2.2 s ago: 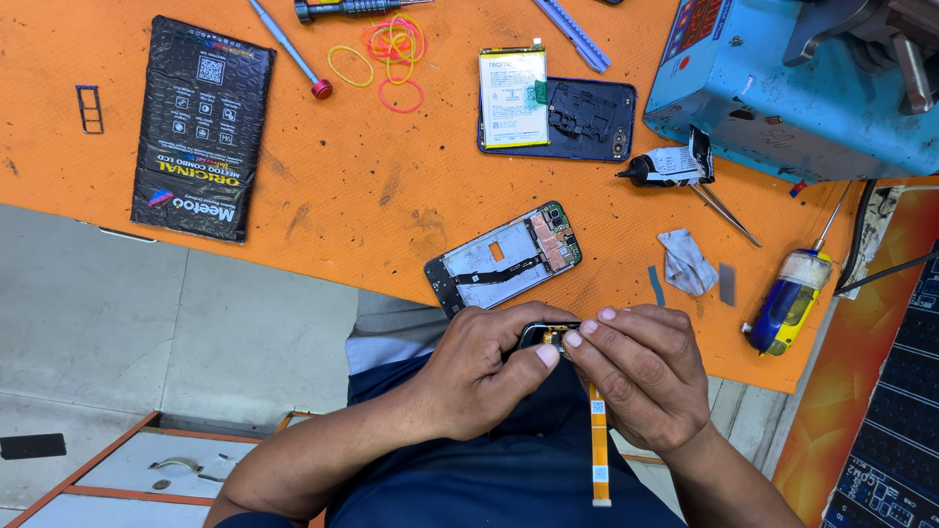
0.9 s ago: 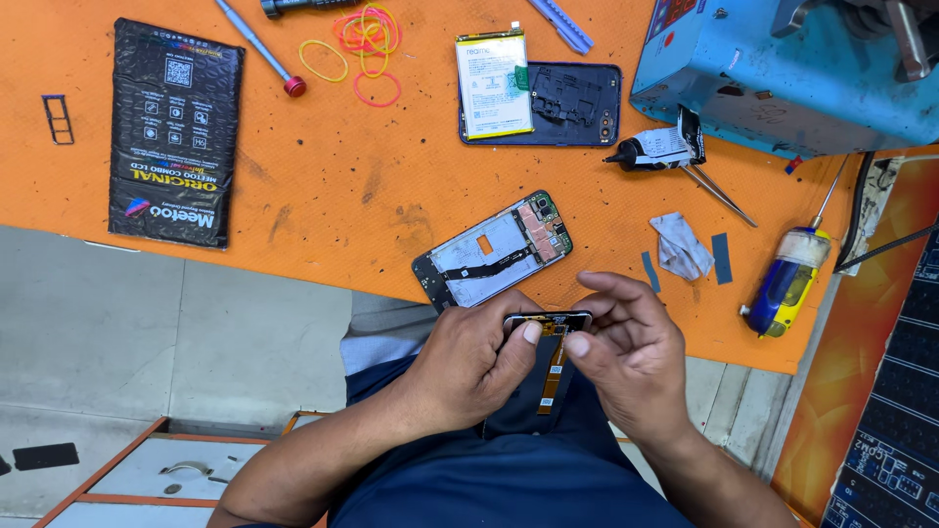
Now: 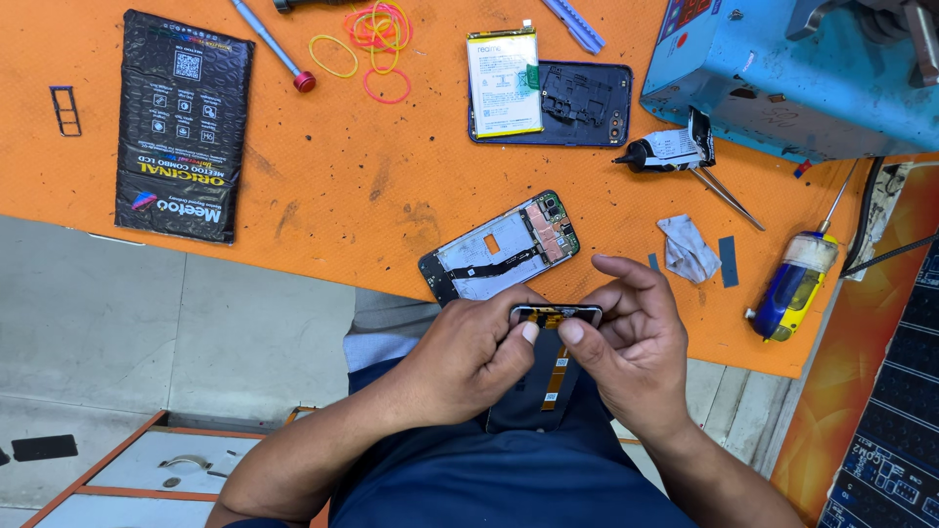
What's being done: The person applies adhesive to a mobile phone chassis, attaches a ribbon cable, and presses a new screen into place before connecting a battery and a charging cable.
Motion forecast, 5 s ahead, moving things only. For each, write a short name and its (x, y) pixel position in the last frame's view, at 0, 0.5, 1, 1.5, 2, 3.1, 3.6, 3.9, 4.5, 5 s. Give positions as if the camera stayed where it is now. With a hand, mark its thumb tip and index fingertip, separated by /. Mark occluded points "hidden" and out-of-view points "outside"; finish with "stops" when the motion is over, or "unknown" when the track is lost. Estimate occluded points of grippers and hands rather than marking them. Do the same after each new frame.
replacement phone screen with ribbon cable: (540, 367) (526, 354) (585, 345) (831, 348) (711, 315) (771, 265) (611, 277) (582, 284) (596, 271) (589, 240)
phone chassis with circuit board: (499, 251) (499, 251) (499, 251) (499, 251) (523, 245) (533, 261) (549, 240) (540, 242) (536, 246) (545, 251)
left hand: (534, 329)/(542, 320) (520, 313)/(522, 306) (529, 299)/(543, 270) (556, 331)/(543, 293) (532, 289)/(544, 225) (491, 199)/(566, 188) (523, 232)/(546, 191) (526, 238)/(542, 195) (549, 250)/(554, 201) (556, 259)/(562, 207)
right hand: (568, 328)/(598, 263) (548, 357)/(573, 287) (570, 391)/(646, 311) (708, 332)/(801, 268) (671, 341)/(732, 273) (745, 308)/(763, 237) (616, 335)/(664, 243) (561, 346)/(615, 222) (580, 322)/(645, 200) (558, 296)/(636, 191)

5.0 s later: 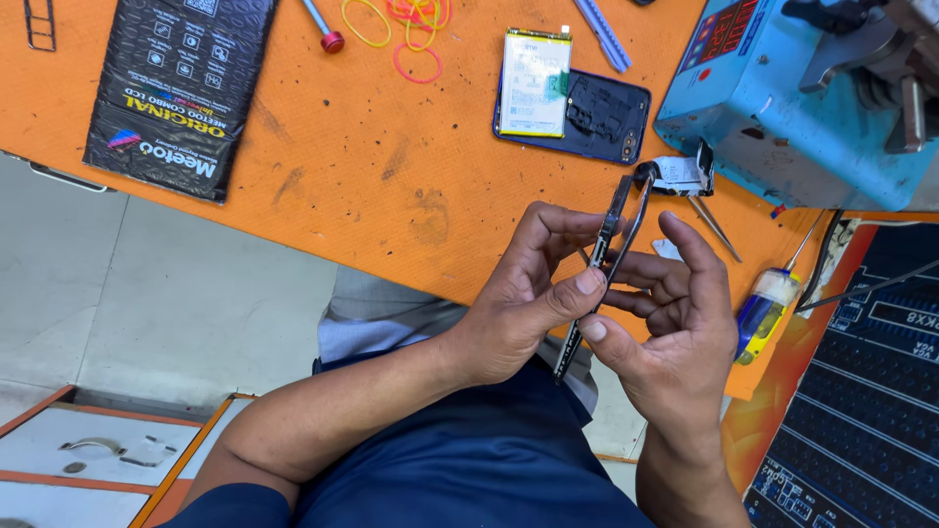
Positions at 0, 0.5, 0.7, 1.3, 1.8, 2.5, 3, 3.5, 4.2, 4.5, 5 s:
replacement phone screen with ribbon cable: (619, 264) (603, 266) (587, 272) (579, 286) (578, 298) (554, 255) (552, 250) (549, 245) hidden hidden hidden
phone chassis with circuit board: (593, 273) (589, 276) (556, 271) hidden hidden hidden hidden hidden (587, 218) (553, 236) (558, 231)
left hand: (594, 281)/(599, 229) (583, 278)/(594, 233) (556, 251)/(581, 222) (556, 263)/(590, 217) (541, 277)/(590, 228) (546, 208)/(568, 199) (527, 186)/(572, 199) (539, 189)/(541, 196) (539, 239)/(505, 167) (455, 173)/(574, 156) (484, 158)/(599, 175)
right hand: (585, 317)/(668, 221) (565, 327)/(638, 242) (535, 365)/(591, 268) (537, 369)/(572, 264) (542, 379)/(588, 328) (532, 366)/(566, 310) (550, 343)/(573, 324) (557, 329)/(564, 313) (609, 302)/(609, 279) (593, 317)/(581, 294) (609, 300)/(613, 283)

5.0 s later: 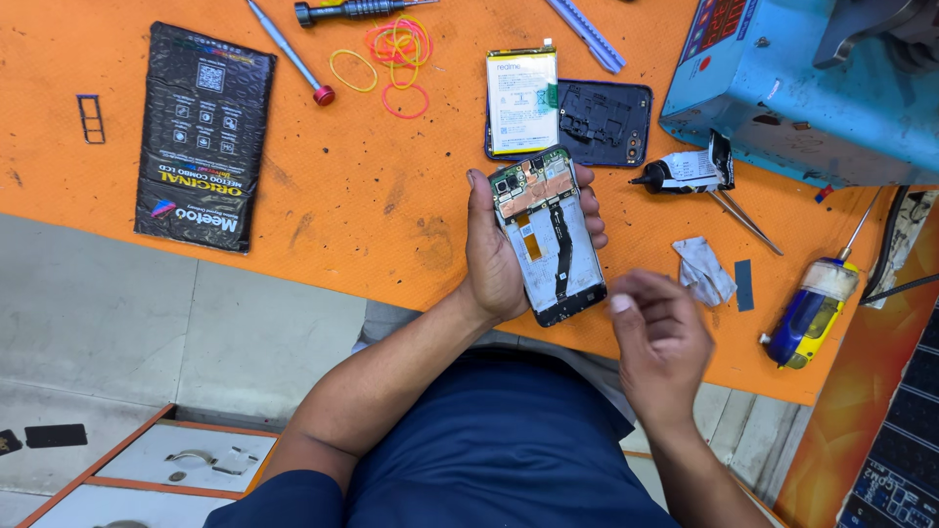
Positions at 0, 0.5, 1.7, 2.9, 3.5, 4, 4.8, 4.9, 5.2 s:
phone chassis with circuit board: (547, 236) (553, 244) (558, 235) (554, 228) (584, 259) (598, 271) (587, 271) stops
left hand: (466, 175)/(583, 177) (491, 193)/(594, 197) (488, 197)/(593, 186) (505, 189)/(591, 194) (534, 195)/(624, 212) (558, 212)/(610, 213) (575, 232)/(579, 235) stops
right hand: (612, 300)/(615, 282) (549, 264)/(560, 248) (539, 252)/(554, 233) (499, 314)/(548, 229) (623, 237)/(645, 200) (625, 231)/(633, 198) (570, 277)/(605, 217) (569, 278)/(606, 218) (569, 269)/(602, 219)

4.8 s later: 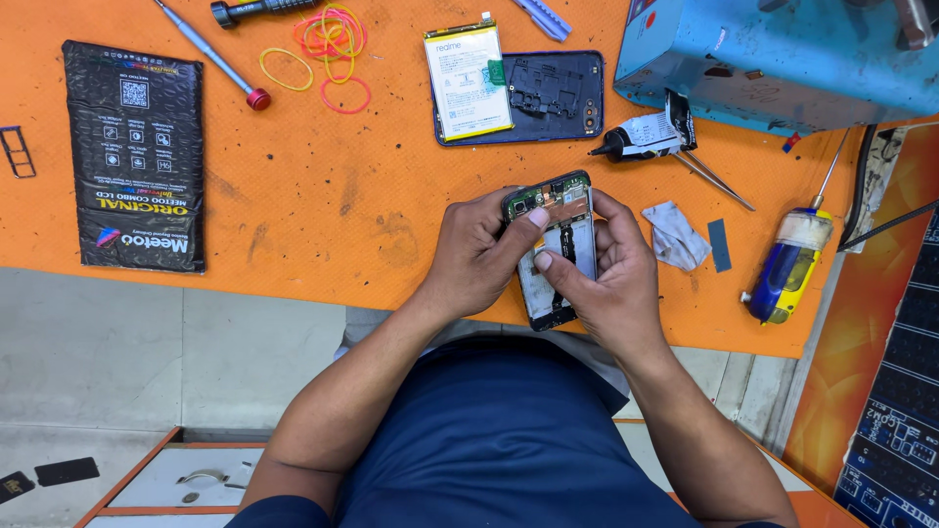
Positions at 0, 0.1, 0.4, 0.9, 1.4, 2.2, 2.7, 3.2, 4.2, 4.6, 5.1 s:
phone chassis with circuit board: (558, 251) (556, 251) (558, 250) (554, 247) (553, 247) (554, 246) (552, 249) (487, 275) (490, 262) (485, 241) (492, 244)
white and yellow phone battery: (468, 82) (468, 82) (468, 82) (468, 82) (468, 82) (468, 82) (468, 82) (460, 84) (594, 176) (524, 284) (520, 269)
left hand: (540, 211)/(546, 214) (539, 212)/(546, 214) (540, 212)/(548, 214) (541, 211)/(550, 211) (541, 210)/(546, 219) (539, 207)/(543, 216) (532, 209)/(538, 212) (461, 240)/(477, 238) (457, 230)/(475, 245) (457, 217)/(472, 224) (467, 225)/(483, 227)
right hand: (541, 258)/(573, 193) (540, 260)/(573, 194) (539, 250)/(569, 195) (537, 243)/(561, 200) (536, 240)/(557, 197) (538, 233)/(558, 191) (569, 225)/(573, 188) (445, 94)/outside (607, 127)/(582, 91) (508, 324)/(525, 221) (502, 294)/(511, 214)

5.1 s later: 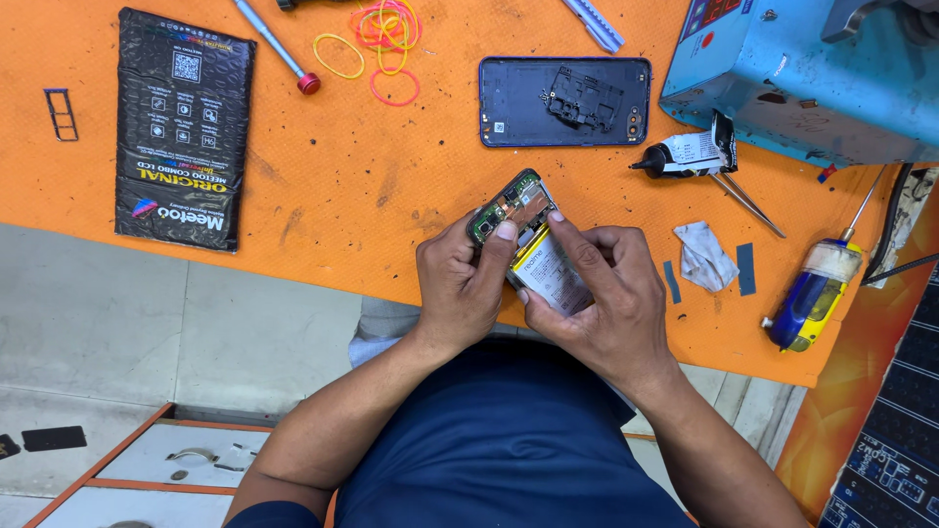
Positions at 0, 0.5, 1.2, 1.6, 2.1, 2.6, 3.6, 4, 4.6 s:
replacement phone screen with ribbon cable: hidden hidden hidden hidden hidden hidden (607, 243) (575, 221) (584, 221)
phone chassis with circuit board: (531, 246) (534, 248) (539, 240) (536, 238) (536, 234) (573, 279) hidden hidden hidden
white and yellow phone battery: (555, 274) (554, 274) (550, 258) (548, 256) (554, 246) (595, 289) hidden hidden hidden
black multi-head charging cable: (901, 268) (901, 268) (901, 268) (901, 268) (901, 268) (901, 268) (901, 268) outside (892, 376)
left hand: (509, 225)/(522, 229) (516, 233)/(530, 226) (511, 222)/(524, 213) (510, 218)/(520, 204) (490, 214)/(494, 210) (516, 316)/(536, 196) (621, 300)/(626, 289) (595, 274)/(590, 273) (600, 267)/(598, 278)
right hand: (534, 297)/(554, 218) (535, 297)/(557, 215) (517, 296)/(544, 229) (518, 293)/(543, 225) (555, 276)/(547, 237) (622, 314)/(616, 285) (637, 287)/(636, 263) (890, 260)/(900, 234) (846, 364)/(840, 359)

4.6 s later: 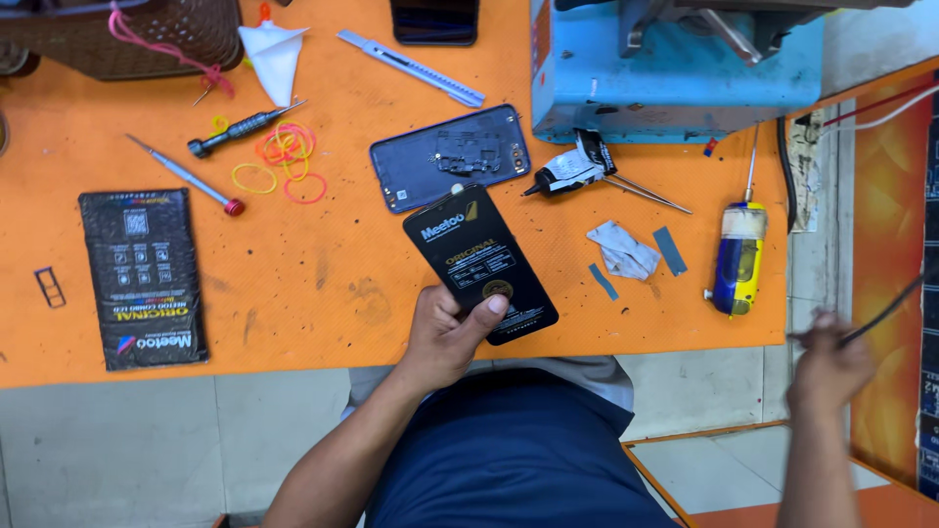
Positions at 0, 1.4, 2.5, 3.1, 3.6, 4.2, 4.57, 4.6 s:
replacement phone screen with ribbon cable: (480, 264) (308, 247) (301, 250) (378, 255) (377, 255) (385, 259) (451, 228) (456, 221)
black multi-head charging cable: (873, 323) (598, 290) (557, 278) (623, 384) (607, 363) (615, 385) (567, 383) (564, 379)
left hand: (501, 300)/(509, 309) (343, 276)/(352, 274) (327, 275)/(340, 268) (364, 267)/(392, 266) (370, 267)/(395, 259) (399, 276)/(415, 268) (467, 263)/(477, 256) (472, 259)/(482, 251)
right hand: (818, 322)/(812, 319) (550, 308)/(545, 284) (471, 240)/(480, 229) (452, 335)/(449, 307) (450, 326)/(447, 305) (470, 323)/(467, 307) (523, 322)/(533, 289) (521, 329)/(530, 292)

